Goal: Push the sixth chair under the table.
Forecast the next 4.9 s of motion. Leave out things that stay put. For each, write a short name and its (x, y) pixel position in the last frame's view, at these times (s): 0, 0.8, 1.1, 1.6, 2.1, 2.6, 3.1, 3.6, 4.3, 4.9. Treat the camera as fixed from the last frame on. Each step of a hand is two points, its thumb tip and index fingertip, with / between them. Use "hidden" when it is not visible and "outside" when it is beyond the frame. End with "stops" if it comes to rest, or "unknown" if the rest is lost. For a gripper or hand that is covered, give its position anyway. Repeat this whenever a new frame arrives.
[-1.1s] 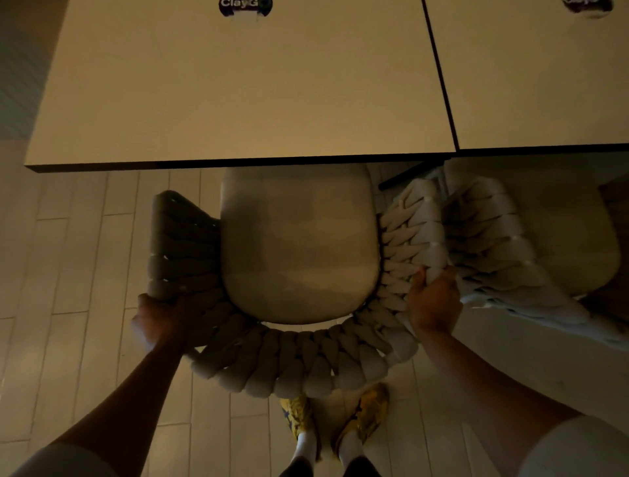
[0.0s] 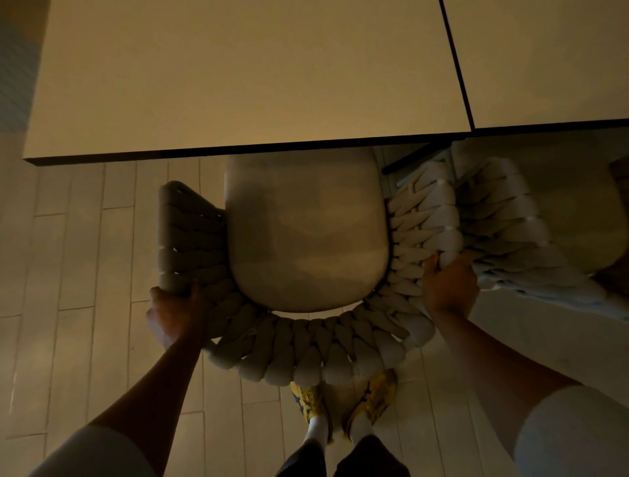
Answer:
beige woven-back chair: (307, 273) (303, 253) stops
beige woven-back chair: (550, 228) (550, 228) (550, 228) (550, 228) (550, 228) (550, 228) (550, 228) (571, 236) (565, 241) (567, 251)
left hand: (194, 282)/(174, 291) (240, 367)/(222, 357) (405, 385)/(389, 381) outside/(588, 373) outside outside outside (579, 242)/(556, 207) (561, 227)/(534, 227) (558, 225)/(531, 220)
right hand: (439, 255)/(463, 256) (434, 359)/(434, 365) (526, 401)/(516, 392) outside outside outside outside outside outside outside

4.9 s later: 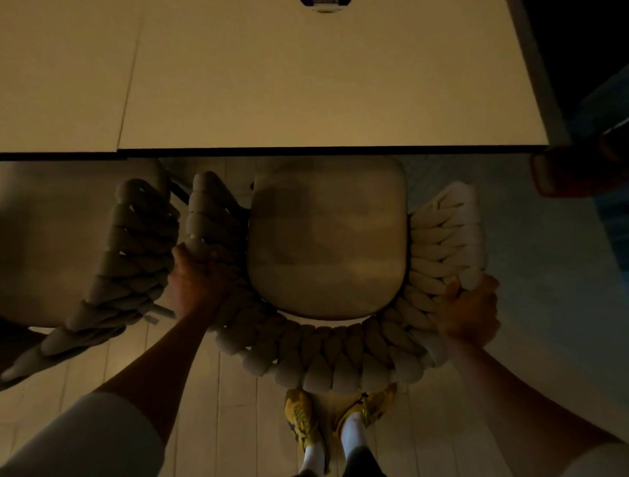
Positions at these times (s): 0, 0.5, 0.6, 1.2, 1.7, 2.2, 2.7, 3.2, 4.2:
beige woven-back chair: (330, 280) (326, 274) (321, 265) (328, 270) (325, 273) (326, 271) (323, 268) (326, 271) (320, 269)
right hand: (459, 281)/(488, 282) (451, 267)/(479, 262) (446, 251)/(473, 247) (455, 263)/(481, 260) (452, 268)/(483, 265) (455, 263)/(487, 256) (454, 255)/(487, 249) (457, 265)/(490, 258) (454, 259)/(487, 251)

